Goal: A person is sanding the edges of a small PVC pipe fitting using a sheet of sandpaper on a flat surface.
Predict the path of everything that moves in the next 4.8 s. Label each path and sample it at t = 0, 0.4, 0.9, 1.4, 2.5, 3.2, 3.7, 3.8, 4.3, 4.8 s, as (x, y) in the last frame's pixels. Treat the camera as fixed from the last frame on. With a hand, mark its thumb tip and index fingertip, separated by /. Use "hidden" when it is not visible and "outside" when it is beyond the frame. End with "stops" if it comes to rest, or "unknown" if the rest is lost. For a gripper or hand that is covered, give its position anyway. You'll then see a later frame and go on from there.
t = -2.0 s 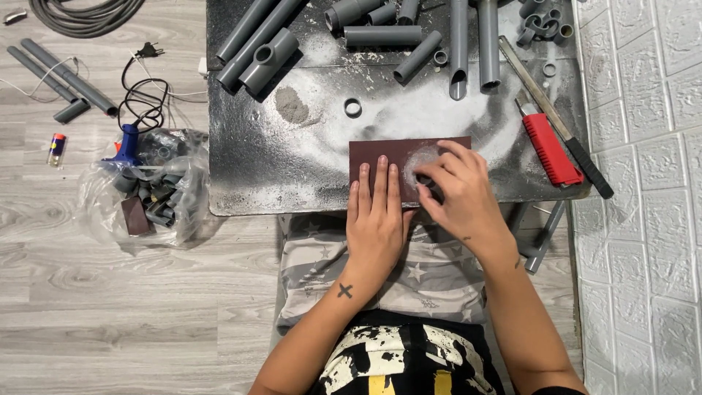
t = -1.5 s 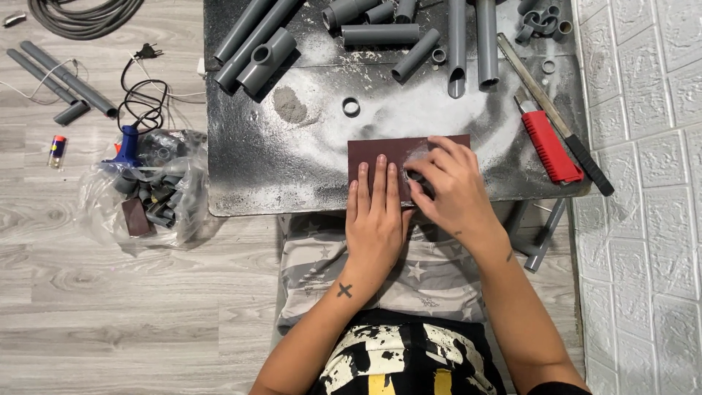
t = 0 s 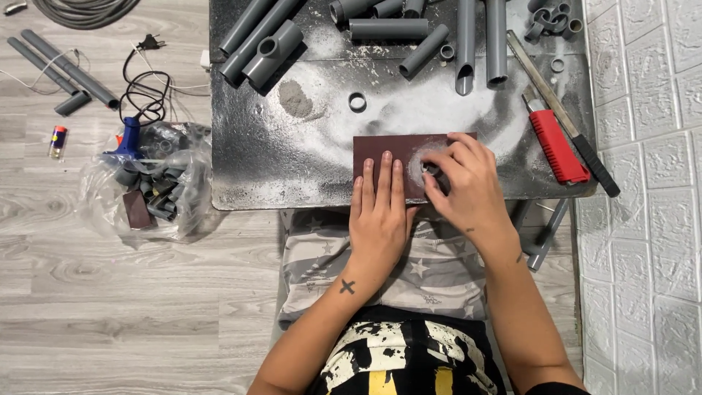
small gray PVC ring: (431, 170) (435, 168) (429, 174) (427, 171) (432, 167) (435, 166) (433, 167) (432, 168) (428, 164) (436, 152)
left hand: (420, 203)/(398, 161) (421, 202)/(398, 161) (422, 201)/(399, 160) (422, 201)/(398, 161) (339, 213)/(345, 197) (259, 245)/(260, 252) (383, 224)/(380, 208) (406, 206)/(394, 173) (429, 195)/(395, 151) (432, 192)/(397, 147)
right hand: (426, 174)/(423, 160) (431, 173)/(427, 157) (425, 180)/(421, 166) (423, 176)/(419, 163) (426, 174)/(425, 159) (427, 172)/(426, 157) (427, 175)/(426, 159) (426, 174)/(425, 158) (422, 170)/(421, 155) (431, 159)/(430, 141)

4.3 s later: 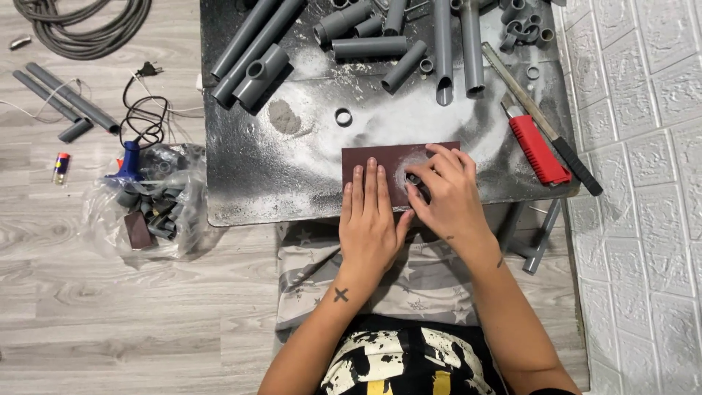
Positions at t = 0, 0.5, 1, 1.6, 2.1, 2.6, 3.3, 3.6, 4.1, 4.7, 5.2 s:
small gray PVC ring: (415, 179) (421, 167) (420, 173) (423, 166) (417, 167) (412, 171) (414, 170) (419, 169) (409, 165) (415, 167) (412, 162)
right hand: (410, 184)/(407, 171) (417, 174)/(414, 157) (418, 181)/(414, 163) (420, 172)/(417, 154) (414, 179)/(411, 159) (409, 182)/(408, 154) (408, 177)/(407, 152) (412, 178)/(412, 152) (403, 173)/(402, 150) (411, 178)/(406, 151) (406, 171)/(403, 145)

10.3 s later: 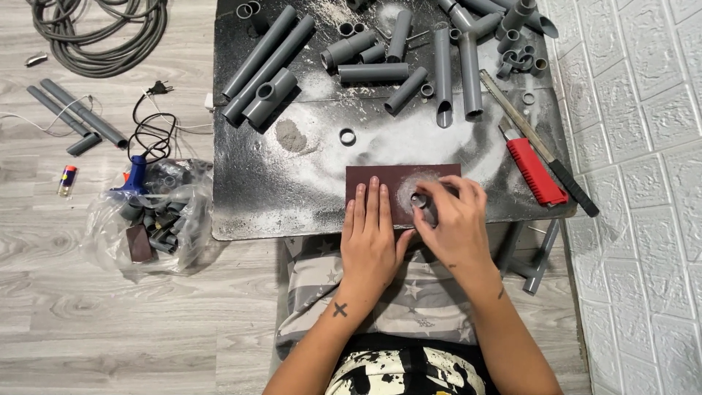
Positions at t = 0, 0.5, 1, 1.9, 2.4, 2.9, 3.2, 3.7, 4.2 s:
right hand: (418, 207)/(419, 185) (412, 208)/(411, 185) (419, 207)/(418, 186) (410, 211)/(408, 191) (408, 204)/(408, 184) (418, 206)/(418, 185) (411, 204)/(411, 181) (413, 206)/(415, 187) (433, 211)/(428, 195)

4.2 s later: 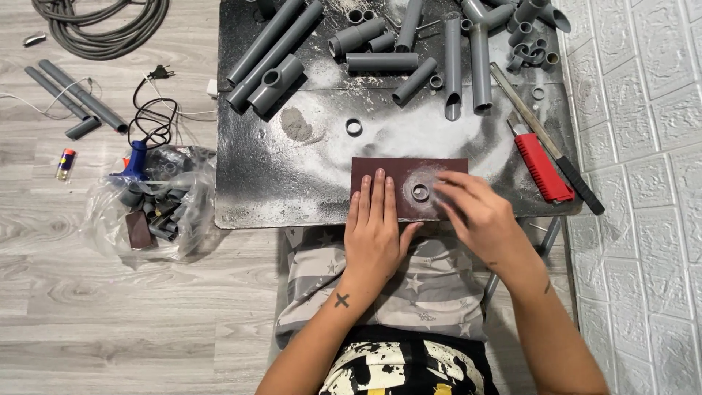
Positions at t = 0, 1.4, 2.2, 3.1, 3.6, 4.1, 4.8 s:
small gray PVC ring: (420, 193) (421, 198) (483, 183) (495, 240) (490, 255) (489, 250) (451, 181)
small gray PVC ring: (353, 127) (353, 127) (356, 126) (476, 229) (458, 247) (457, 246) (388, 124)
left hand: (424, 220)/(390, 179) (419, 220)/(389, 179) (365, 150)/(366, 123) (485, 248)/(479, 224) (460, 255)/(453, 237) (460, 255)/(451, 241) (392, 128)/(389, 112)
right hand: (440, 203)/(435, 187) (422, 205)/(410, 195) (478, 195)/(498, 169) (483, 261)/(508, 247) (474, 268)/(502, 239) (463, 266)/(507, 226) (447, 186)/(454, 167)

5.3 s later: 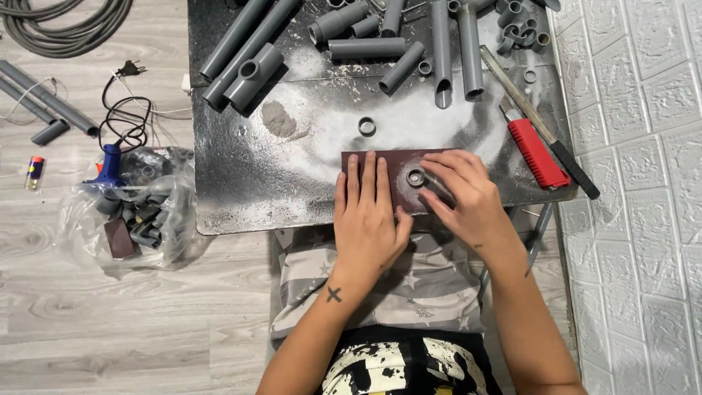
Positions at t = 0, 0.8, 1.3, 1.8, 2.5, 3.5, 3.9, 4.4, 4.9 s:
left hand: (398, 207)/(382, 158) (407, 208)/(383, 156) (408, 211)/(384, 161) (411, 206)/(380, 160) stops
right hand: (421, 186)/(420, 163) (416, 196)/(405, 185) (413, 194)/(400, 183) (419, 200)/(405, 180) (422, 196)/(405, 176) (416, 201)/(402, 178) (417, 202)/(402, 178) (420, 198)/(404, 176) (420, 185)/(407, 175)

